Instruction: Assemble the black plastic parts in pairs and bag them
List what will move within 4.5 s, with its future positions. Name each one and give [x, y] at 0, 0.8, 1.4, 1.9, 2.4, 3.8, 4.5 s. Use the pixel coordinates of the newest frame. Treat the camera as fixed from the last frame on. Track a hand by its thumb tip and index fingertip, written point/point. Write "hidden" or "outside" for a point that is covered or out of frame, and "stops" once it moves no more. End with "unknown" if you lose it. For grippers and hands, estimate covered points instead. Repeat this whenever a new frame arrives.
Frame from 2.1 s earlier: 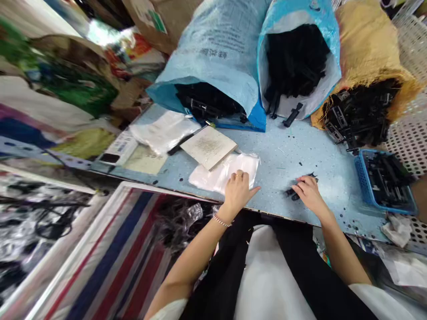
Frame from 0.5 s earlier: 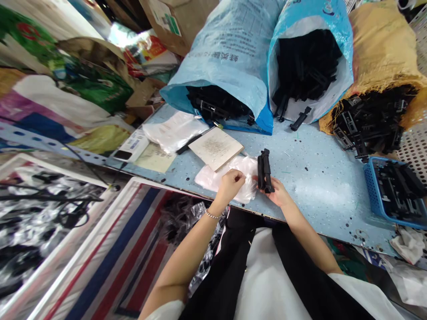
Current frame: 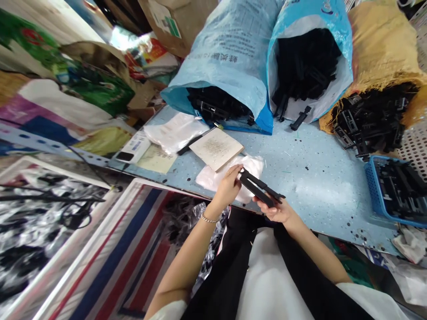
pair of black plastic parts: [260, 188] [187, 223] [190, 214] hidden hidden hidden hidden
small clear plastic bag: [240, 178] [189, 211] [194, 213] hidden hidden hidden hidden
bright turquoise sack of parts: [310, 60] [310, 60] [310, 60] [310, 60] [310, 60] [314, 45] [315, 45]
left hand: [237, 180]/[244, 166] [196, 227]/[203, 219] [189, 208]/[191, 207] [222, 166]/[223, 153] [214, 169]/[220, 159] [278, 53]/[274, 53] [275, 101]/[274, 104]
right hand: [264, 194]/[257, 201] [254, 199]/[248, 188] [241, 193]/[239, 186] [238, 181]/[233, 171] [231, 174]/[229, 164] [341, 90]/[336, 99] [325, 109]/[321, 116]

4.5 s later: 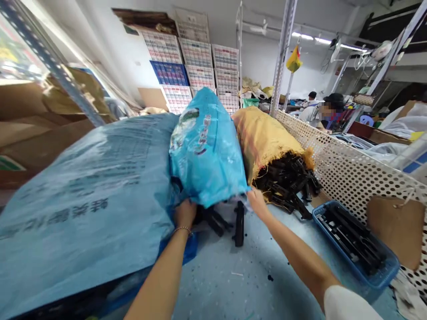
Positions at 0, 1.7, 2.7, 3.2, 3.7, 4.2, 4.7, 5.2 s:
bright turquoise sack of parts: [208, 151] [210, 193] stops
long black plastic part: hidden [243, 242] [243, 242] [243, 242] [246, 242] outside outside outside
left hand: [194, 202]/[196, 205] outside/[248, 319] outside outside outside outside outside outside
right hand: [250, 189]/[251, 197] outside outside outside [257, 246]/[256, 244] outside outside outside

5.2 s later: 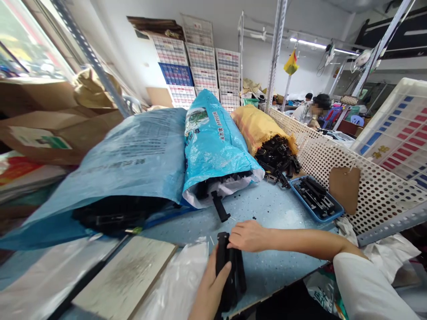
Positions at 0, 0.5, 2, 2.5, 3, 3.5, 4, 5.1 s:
long black plastic part: [224, 267] [226, 269] [214, 256] hidden hidden hidden hidden hidden
long black plastic part: [220, 207] [220, 207] [220, 207] [220, 207] [218, 204] [209, 235] [214, 237] [222, 260]
right hand: [227, 251]/[235, 242] [229, 253]/[240, 254] [223, 266]/[231, 257] unknown

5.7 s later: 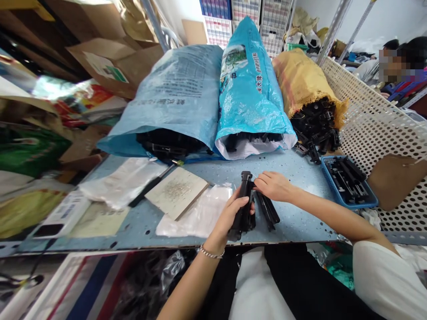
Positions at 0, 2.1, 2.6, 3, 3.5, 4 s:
long black plastic part: [243, 204] [252, 209] hidden hidden hidden hidden
long black plastic part: hidden [267, 148] [250, 199] [243, 207] [244, 210] [231, 203]
left hand: [249, 197]/[250, 189] [253, 200]/[249, 191] [254, 195]/[243, 181] [252, 207]/[237, 190] [252, 207]/[240, 194] [236, 196]/[227, 187]
right hand: [250, 187]/[258, 190] [269, 149]/[266, 148] [258, 185]/[260, 182] [251, 188]/[253, 204] [247, 197]/[254, 198] [236, 229]/[243, 219]

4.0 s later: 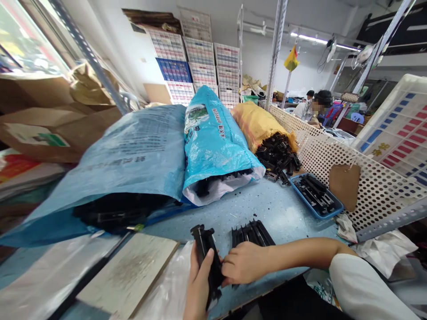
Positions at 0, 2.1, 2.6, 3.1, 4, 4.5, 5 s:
long black plastic part: [208, 258] [230, 260] [229, 259] [229, 257] [250, 247] stops
pair of black plastic parts: hidden hidden hidden hidden hidden [204, 192] [210, 209]
left hand: [211, 247]/[202, 239] [227, 254]/[221, 238] [227, 254]/[219, 241] [237, 259]/[223, 244] [242, 265]/[229, 248] [229, 261]/[224, 248] [220, 258]/[222, 247]

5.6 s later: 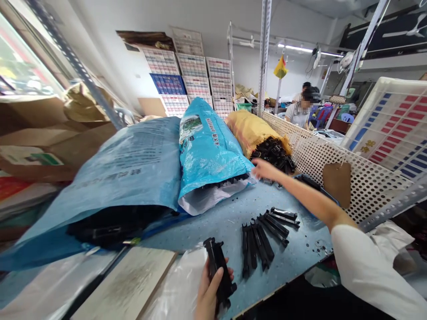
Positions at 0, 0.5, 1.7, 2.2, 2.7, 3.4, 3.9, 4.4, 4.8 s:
pair of black plastic parts: [219, 269] [221, 272] [219, 279] [216, 279] [197, 280] [228, 252] [217, 254] [195, 251] [189, 248]
left hand: [223, 266]/[214, 254] [222, 269]/[215, 254] [222, 273]/[208, 258] [220, 267]/[220, 259] [211, 272]/[182, 264] [203, 293]/[196, 292] [186, 289]/[185, 298] [190, 295]/[179, 296] [178, 300]/[165, 307]
right hand: [254, 171]/[251, 168] [217, 211]/[225, 212] [220, 261]/[229, 268] outside/[231, 297] [215, 310]/[219, 298] [234, 268]/[235, 270] [226, 267]/[223, 272] [205, 261]/[197, 272] [195, 257]/[189, 266]

